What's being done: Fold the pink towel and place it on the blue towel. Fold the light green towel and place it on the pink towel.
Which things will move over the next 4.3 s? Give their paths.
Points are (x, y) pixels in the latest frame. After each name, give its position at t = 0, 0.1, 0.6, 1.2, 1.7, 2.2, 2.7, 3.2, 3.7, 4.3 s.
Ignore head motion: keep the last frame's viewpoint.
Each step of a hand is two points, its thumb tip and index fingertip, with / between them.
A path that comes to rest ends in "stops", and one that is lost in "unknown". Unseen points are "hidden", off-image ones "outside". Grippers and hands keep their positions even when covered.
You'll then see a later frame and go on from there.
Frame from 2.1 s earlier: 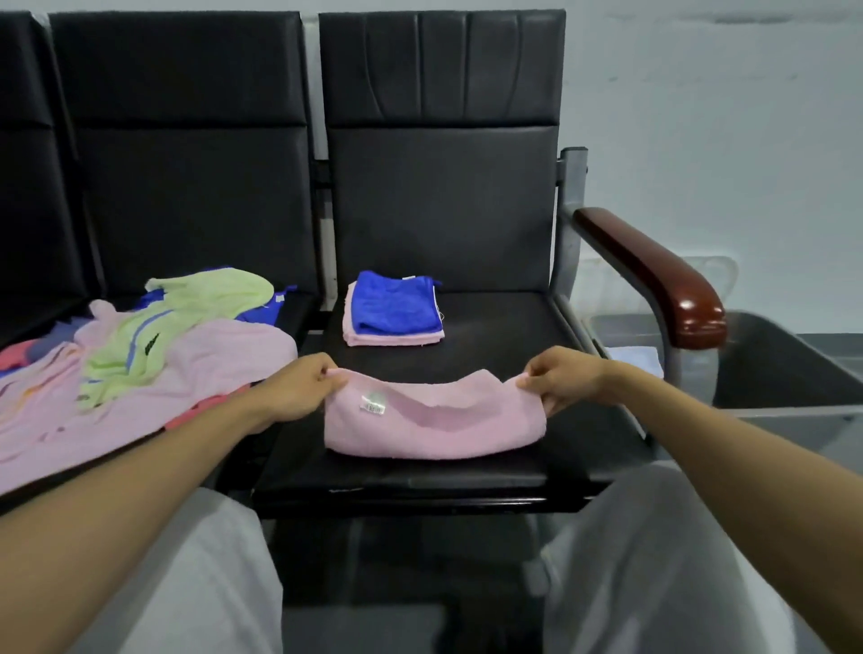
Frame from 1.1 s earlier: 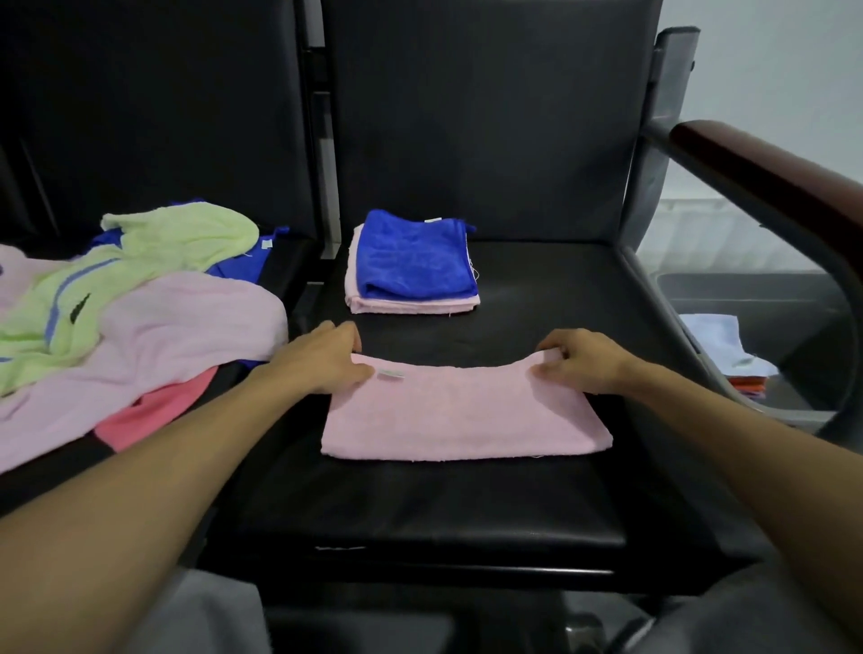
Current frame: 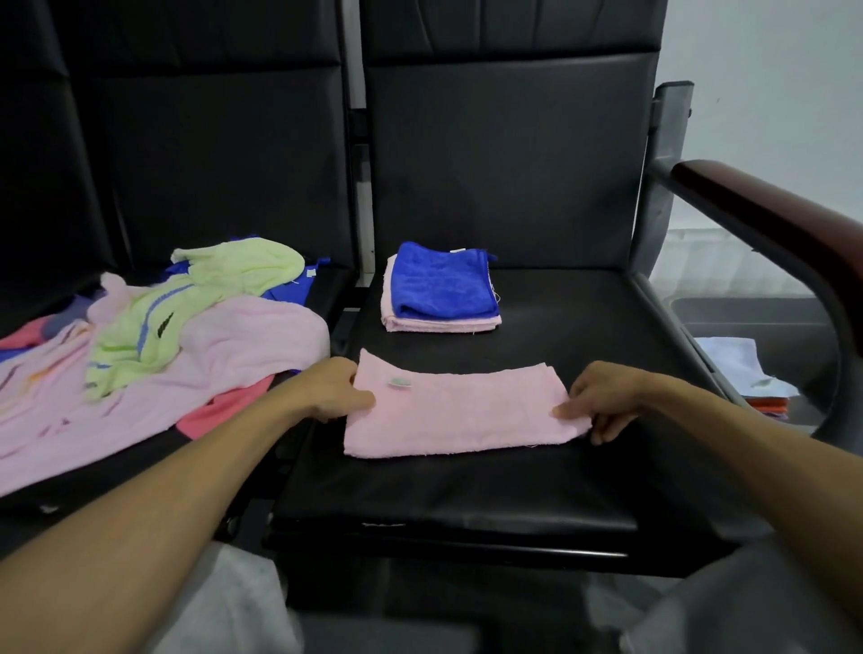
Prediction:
small plain pink towel: (461, 410) (463, 410) (514, 409) (533, 411) (505, 407) (453, 324) (450, 318) (447, 277) (436, 270) (446, 268)
left hand: (372, 398)/(365, 395) (374, 388)/(375, 389) (507, 366)/(507, 364) (535, 378)/(541, 379) (463, 386)/(475, 390) (425, 335)/(435, 345) (408, 300)/(415, 291) (412, 268)/(416, 267) (364, 297)/(359, 280) (118, 372)/(141, 353)
right hand: (554, 415)/(574, 420) (557, 416)/(570, 421) (567, 416)/(563, 417) (576, 392)/(568, 420) (523, 373)/(548, 372) (478, 281)/(465, 288) (479, 301)/(478, 291) (477, 276)/(475, 270) (443, 296)/(436, 271) (223, 343)/(221, 333)

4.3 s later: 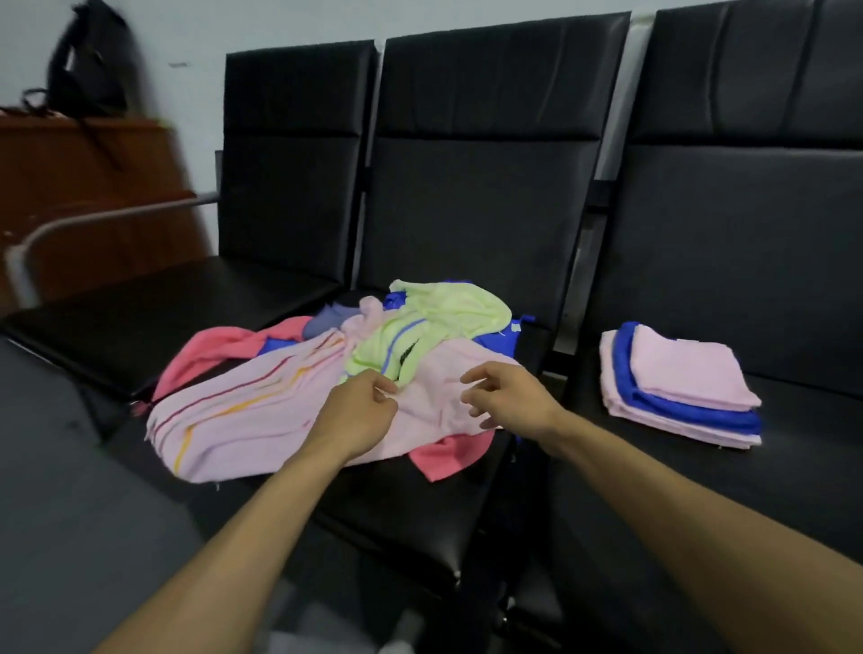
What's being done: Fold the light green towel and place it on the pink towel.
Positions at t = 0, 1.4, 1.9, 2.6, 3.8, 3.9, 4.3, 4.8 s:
light green striped towel: (425, 324) (492, 411) (490, 466) (487, 478) (653, 492) (658, 492) (691, 505) (659, 486)
left hand: (383, 399)/(398, 386) (489, 397)/(484, 391) (494, 458)/(531, 464) (479, 431)/(477, 429) (725, 377)/(733, 387) (731, 382)/(737, 383) (633, 394)/(645, 385) (565, 400)/(559, 389)
right hand: (468, 396)/(461, 383) (529, 449)/(499, 429) (524, 384)/(519, 410) (496, 410)/(513, 396) outside/(850, 404) outside/(837, 423) outside outside

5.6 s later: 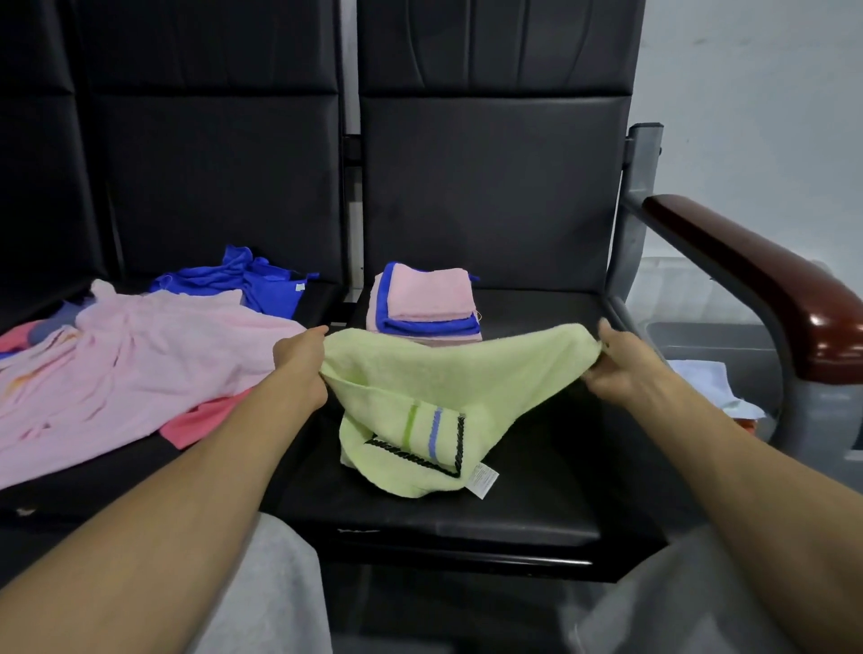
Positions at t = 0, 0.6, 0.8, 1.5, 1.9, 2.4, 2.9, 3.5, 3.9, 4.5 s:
light green striped towel: (438, 391) (432, 401) (439, 370) (472, 211) (439, 208) (465, 259) (448, 279) (455, 281) (458, 334) (444, 367)
left hand: (332, 330)/(318, 335) (352, 335)/(359, 322) (357, 279)/(366, 265) outside outside (179, 45)/(176, 22) (184, 33)/outside outside/(194, 32) (182, 50)/(195, 85) (309, 277)/(319, 292)
right hand: (587, 326)/(578, 332) (545, 308)/(529, 312) (537, 284)/(533, 258) outside outside outside (687, 78)/(697, 20) (754, 25)/(715, 54) (723, 65)/(729, 102) (576, 285)/(571, 293)

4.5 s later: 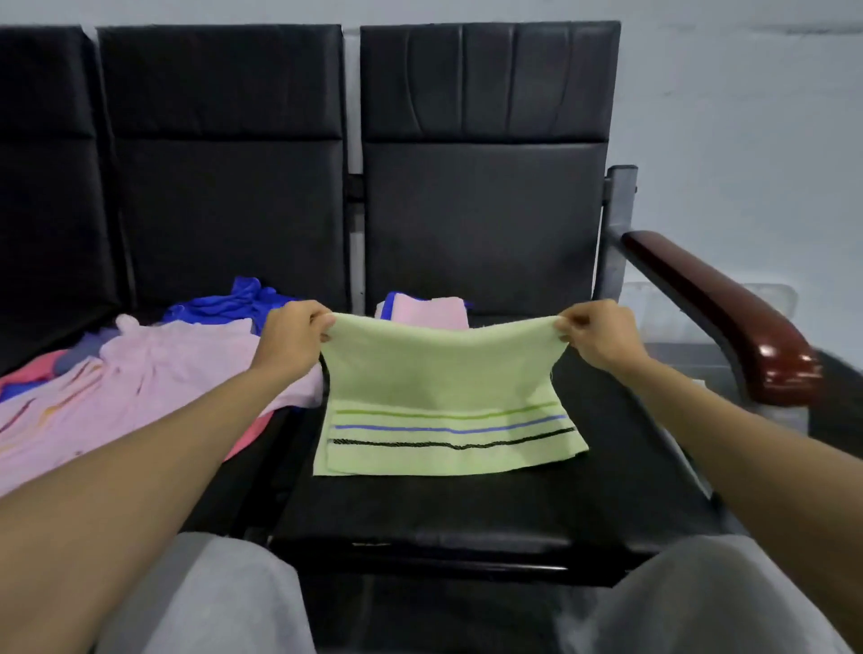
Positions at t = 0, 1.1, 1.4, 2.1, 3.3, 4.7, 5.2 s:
light green striped towel: (445, 395) (447, 428) (450, 430) (499, 440) (496, 436) (431, 318) (425, 319)
left hand: (324, 316)/(333, 329) (350, 426)/(336, 433) (361, 433)/(333, 415) (465, 369)/(462, 377) (454, 401)/(468, 396) (397, 299)/(392, 292) (386, 334)/(368, 310)
right hand: (560, 320)/(556, 327) (554, 433)/(560, 429) (543, 443)/(560, 425) (559, 419)/(551, 437) (523, 380)/(538, 385) (456, 304)/(455, 297) (469, 323)/(469, 301)

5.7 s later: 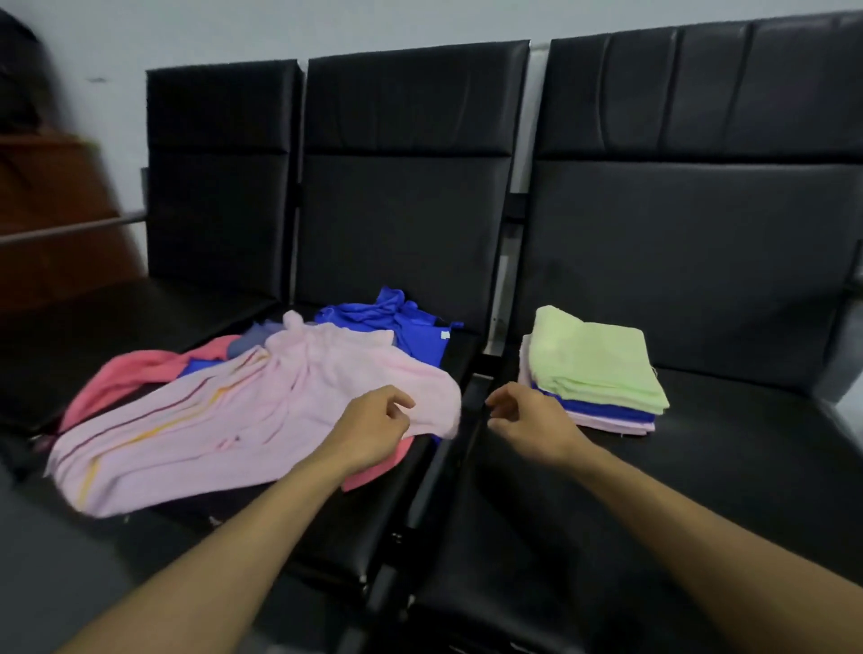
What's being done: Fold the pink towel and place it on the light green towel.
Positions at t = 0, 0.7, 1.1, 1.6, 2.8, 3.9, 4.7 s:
pink towel with red and orange stripes: (263, 411) (247, 411) (248, 412) (294, 429) (364, 431) (569, 532) (574, 532)
left hand: (401, 416)/(416, 405) (308, 438)/(306, 397) (302, 384)/(303, 374) (388, 442)/(387, 408) (293, 294)/(296, 307) (548, 437)/(536, 435) (529, 446)/(528, 451)
right hand: (489, 420)/(485, 402) (380, 367)/(383, 370) (404, 277)/(398, 288) (437, 398)/(425, 385) (461, 305)/(437, 303) (719, 466)/(702, 442) (788, 440)/(754, 475)

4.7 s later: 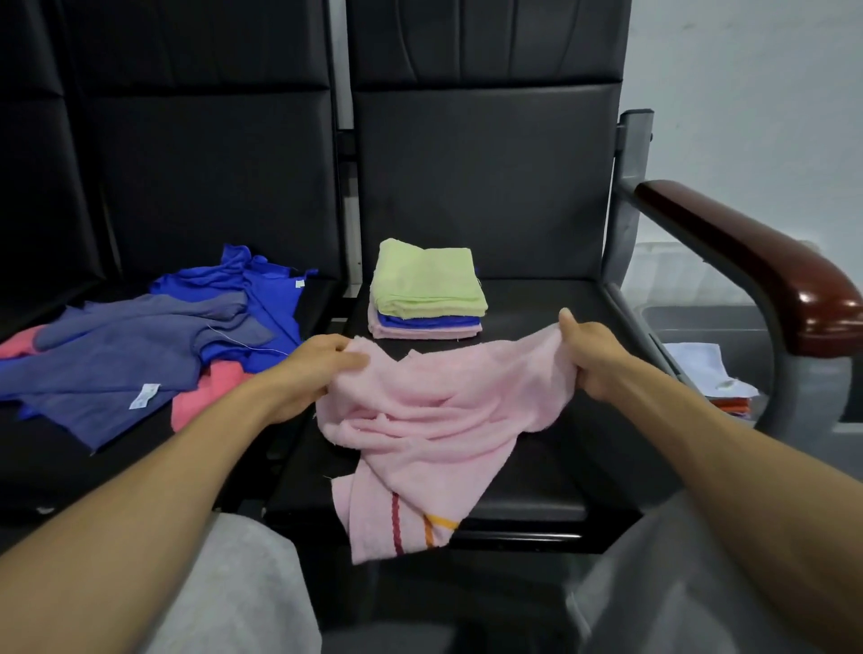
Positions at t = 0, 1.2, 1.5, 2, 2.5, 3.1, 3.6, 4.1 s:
pink towel with red and orange stripes: (438, 425) (456, 347) (447, 237) (513, 238) (529, 274) (471, 235) (474, 287) (465, 329)
left hand: (368, 358)/(369, 362) (331, 212)/(344, 181) outside outside outside outside outside/(154, 17) (281, 136)/(267, 135)
right hand: (560, 309)/(545, 342) (552, 179)/(547, 154) outside outside outside outside/(735, 6) (746, 76)/(796, 33) (680, 124)/(650, 133)

